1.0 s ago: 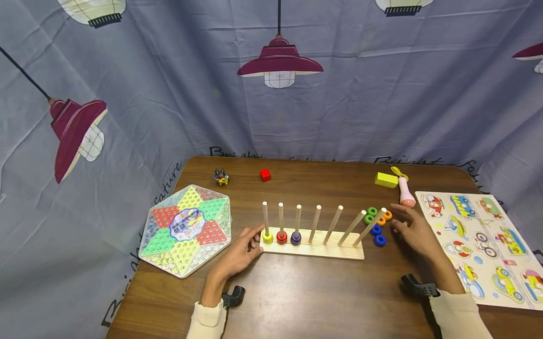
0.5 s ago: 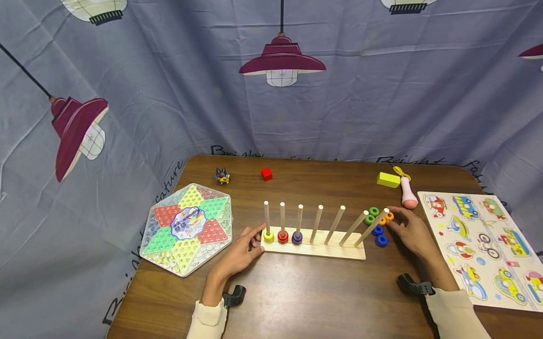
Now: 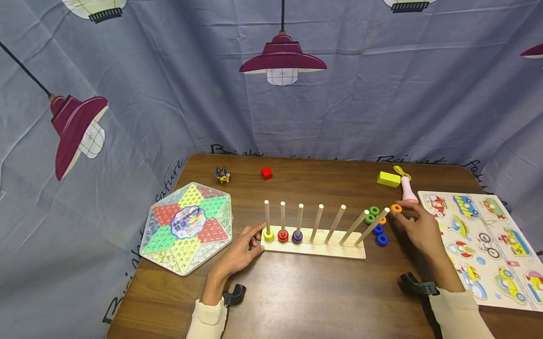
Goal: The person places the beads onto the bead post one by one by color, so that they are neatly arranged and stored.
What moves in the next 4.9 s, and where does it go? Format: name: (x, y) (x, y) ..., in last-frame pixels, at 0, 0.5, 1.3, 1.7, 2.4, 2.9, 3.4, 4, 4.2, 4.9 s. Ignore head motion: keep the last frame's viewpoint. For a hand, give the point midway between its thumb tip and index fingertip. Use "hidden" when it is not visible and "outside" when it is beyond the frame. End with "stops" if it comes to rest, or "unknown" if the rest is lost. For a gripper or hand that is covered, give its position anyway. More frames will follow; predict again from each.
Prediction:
orange ring bead: (396, 209) (402, 174) (327, 200) (321, 203) (311, 241) stops
orange ring bead: (383, 221) (383, 221) (383, 221) (383, 221) (383, 221) (383, 221) (383, 221) (383, 221) (383, 221) (396, 203)
right hand: (401, 207) (408, 174) (333, 201) (327, 204) (333, 200) (398, 189) (399, 217) (390, 221) (389, 220) (401, 201)

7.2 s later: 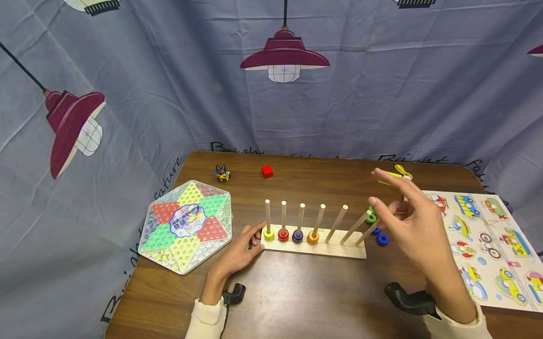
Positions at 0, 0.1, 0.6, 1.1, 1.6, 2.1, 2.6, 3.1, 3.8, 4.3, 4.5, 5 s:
blue ring bead: (383, 240) (383, 240) (383, 240) (382, 240) (397, 227) (412, 195) (369, 198) (349, 203) (327, 241) stops
right hand: (378, 188) (394, 189) (399, 233) (389, 240) (403, 226) (416, 196) (376, 198) (355, 204) (359, 201) (392, 196) (404, 203) (384, 227)

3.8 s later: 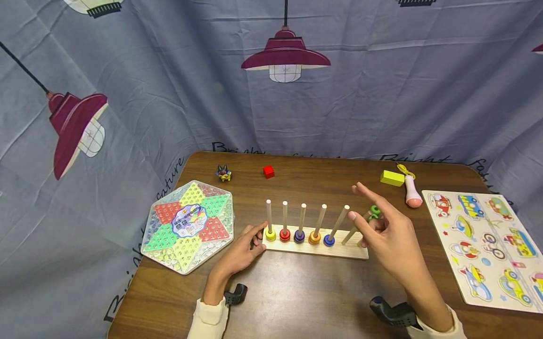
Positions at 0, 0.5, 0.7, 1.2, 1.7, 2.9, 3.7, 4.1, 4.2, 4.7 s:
blue ring bead: (379, 230) (379, 230) (379, 230) (379, 230) (378, 231) (376, 202) (337, 223) (330, 238) stops
right hand: (360, 201) (394, 196) (406, 203) (386, 228) (385, 230) (382, 202) (358, 202) (374, 195) (385, 191) (406, 194)

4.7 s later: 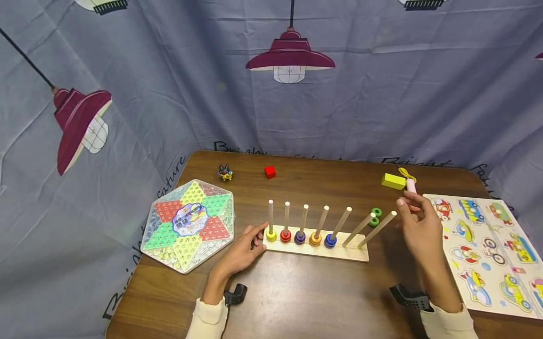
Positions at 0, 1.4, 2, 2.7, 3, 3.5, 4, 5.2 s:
green ring bead: (374, 221) (389, 210) (405, 193) (375, 212) (345, 243) stops
green ring bead: (377, 213) (377, 213) (377, 213) (377, 213) (377, 213) (377, 213) (377, 213) (387, 202)
right hand: (408, 197) (395, 210) (412, 193) (382, 212) (404, 202) (420, 193) (407, 192) (392, 202)

